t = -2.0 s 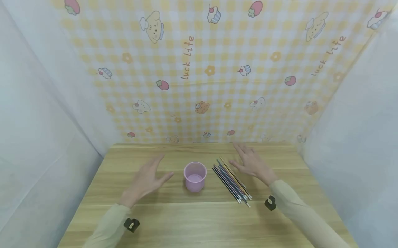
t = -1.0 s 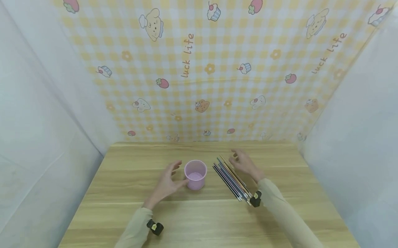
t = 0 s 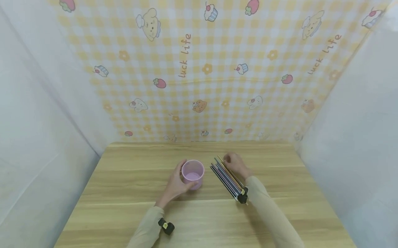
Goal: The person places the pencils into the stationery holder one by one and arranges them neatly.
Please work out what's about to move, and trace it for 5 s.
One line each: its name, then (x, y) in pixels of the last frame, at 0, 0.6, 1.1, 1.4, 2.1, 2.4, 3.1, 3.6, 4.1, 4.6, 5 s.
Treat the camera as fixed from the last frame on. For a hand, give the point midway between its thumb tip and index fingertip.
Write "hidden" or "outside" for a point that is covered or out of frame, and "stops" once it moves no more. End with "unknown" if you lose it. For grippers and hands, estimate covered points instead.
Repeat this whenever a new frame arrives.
light yellow pencil: (232, 172) (232, 170) (230, 169) (230, 168) (228, 159) (225, 154) (214, 142) (197, 149) (190, 160) (188, 165) (189, 165)
right hand: (222, 162) (223, 162) (221, 162) (220, 160) (219, 151) (217, 145) (212, 131) (196, 139) (186, 150) (184, 157) (186, 159)

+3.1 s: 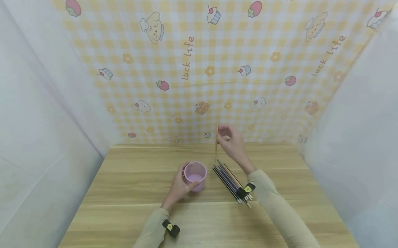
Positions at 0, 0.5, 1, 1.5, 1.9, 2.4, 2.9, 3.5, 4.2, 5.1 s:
light yellow pencil: (216, 144) (200, 150) (192, 162) (191, 167) (192, 167) (197, 165) stops
right hand: (215, 133) (198, 141) (189, 151) (187, 159) (188, 161) (198, 154) (214, 148) (224, 149) (227, 158) (228, 167)

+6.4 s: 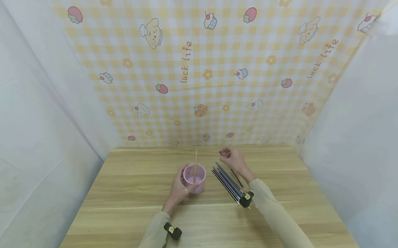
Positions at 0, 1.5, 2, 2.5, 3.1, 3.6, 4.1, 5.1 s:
black pencil: (232, 169) (204, 150) (200, 159) (199, 165) (198, 165) stops
right hand: (219, 156) (204, 133) (200, 143) (198, 151) (197, 152) (195, 154) (205, 153) (221, 163)

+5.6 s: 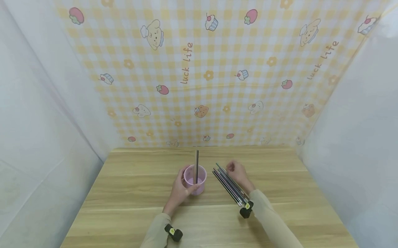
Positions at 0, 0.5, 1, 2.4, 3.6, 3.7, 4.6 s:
orange-yellow pencil: (238, 185) (238, 185) (237, 184) (233, 179) (219, 173) (218, 172) (204, 155)
right hand: (226, 171) (226, 172) (226, 172) (220, 166) (209, 155) (208, 154) (201, 139)

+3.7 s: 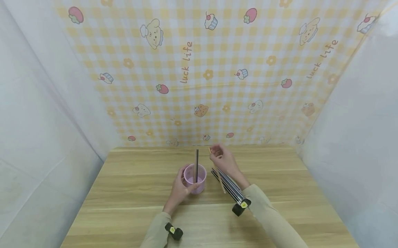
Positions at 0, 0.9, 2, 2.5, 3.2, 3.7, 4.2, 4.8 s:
orange-yellow pencil: (218, 171) (204, 154) (200, 163) (199, 166) stops
right hand: (208, 153) (201, 138) (199, 148) (198, 152) (200, 154) (206, 152) (211, 153) (218, 161)

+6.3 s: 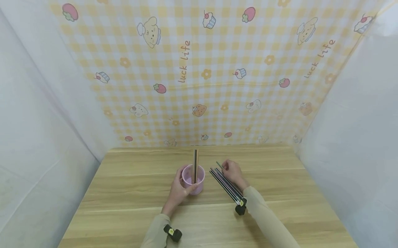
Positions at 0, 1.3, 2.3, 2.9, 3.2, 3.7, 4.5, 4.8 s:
green pencil: (231, 180) (227, 169) (215, 156) (204, 152) (200, 157) (194, 165) stops
right hand: (221, 169) (217, 157) (212, 145) (204, 143) (200, 148) (192, 155) (191, 162) (195, 160)

